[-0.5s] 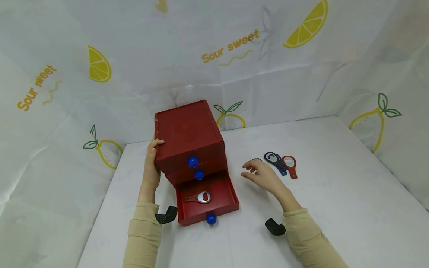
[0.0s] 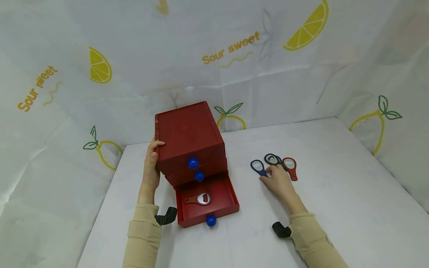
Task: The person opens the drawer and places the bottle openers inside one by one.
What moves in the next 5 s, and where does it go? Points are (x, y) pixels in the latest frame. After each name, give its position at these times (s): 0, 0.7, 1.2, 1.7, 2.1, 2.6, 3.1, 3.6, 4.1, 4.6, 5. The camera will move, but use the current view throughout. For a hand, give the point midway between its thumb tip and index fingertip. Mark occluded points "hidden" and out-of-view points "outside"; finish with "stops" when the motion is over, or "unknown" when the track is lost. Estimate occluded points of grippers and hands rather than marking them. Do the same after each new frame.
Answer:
blue bottle opener: (259, 169) (265, 169) (268, 171) (268, 172) (263, 173) (242, 183) (214, 195) (204, 206) (199, 209) (196, 210) (196, 212)
right hand: (270, 175) (276, 177) (281, 177) (280, 179) (277, 179) (258, 188) (229, 198) (216, 206) (211, 208) stops

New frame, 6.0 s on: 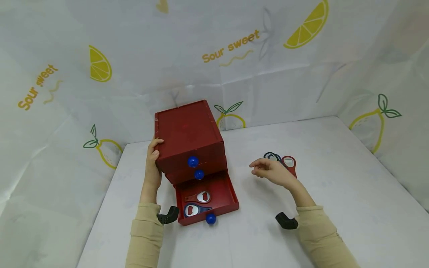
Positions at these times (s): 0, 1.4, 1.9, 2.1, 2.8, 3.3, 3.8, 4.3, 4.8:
black bottle opener: (270, 157) (274, 164) (259, 171) (247, 178) (212, 193) (203, 195) (198, 196) stops
right hand: (257, 171) (288, 170) (274, 177) (263, 184) (227, 196) (214, 196) stops

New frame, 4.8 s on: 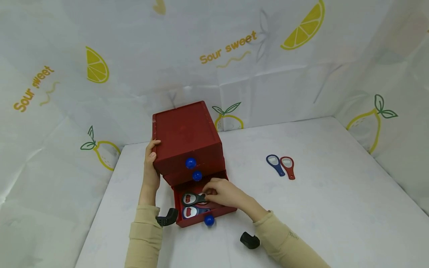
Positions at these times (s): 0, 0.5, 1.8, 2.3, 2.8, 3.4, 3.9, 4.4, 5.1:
blue bottle opener: (275, 164) (275, 164) (274, 165) (269, 165) (247, 176) (216, 194) (202, 203) (197, 208) (198, 210)
right hand: (209, 197) (242, 177) (286, 170) (284, 170) (263, 182) (232, 193) (215, 202) (208, 205) (206, 204)

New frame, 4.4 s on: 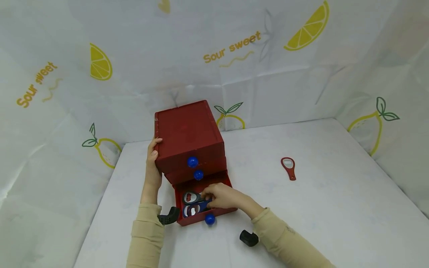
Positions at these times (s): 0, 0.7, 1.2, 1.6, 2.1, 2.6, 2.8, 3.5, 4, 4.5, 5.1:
red bottle opener: (289, 167) (289, 167) (289, 167) (289, 167) (289, 167) (291, 167) (291, 167) (282, 171) (253, 177) (224, 183) (221, 192)
right hand: (209, 204) (207, 203) (206, 196) (224, 178) (274, 166) (299, 173) (299, 176) (293, 180) (267, 184) (238, 190) (229, 192)

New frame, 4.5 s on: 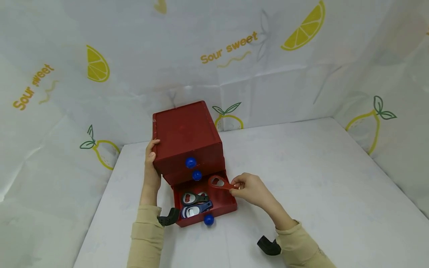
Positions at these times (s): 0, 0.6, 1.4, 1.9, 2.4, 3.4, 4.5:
red drawer with blue knob: (205, 205) (205, 205) (205, 205) (205, 205) (205, 205) (206, 204) (198, 186)
red bottle opener: (222, 184) (219, 192) (218, 193) (217, 193) (218, 193) (218, 193) hidden
right hand: (237, 190) (228, 192) (226, 194) (225, 196) (216, 220) (209, 224) (203, 191)

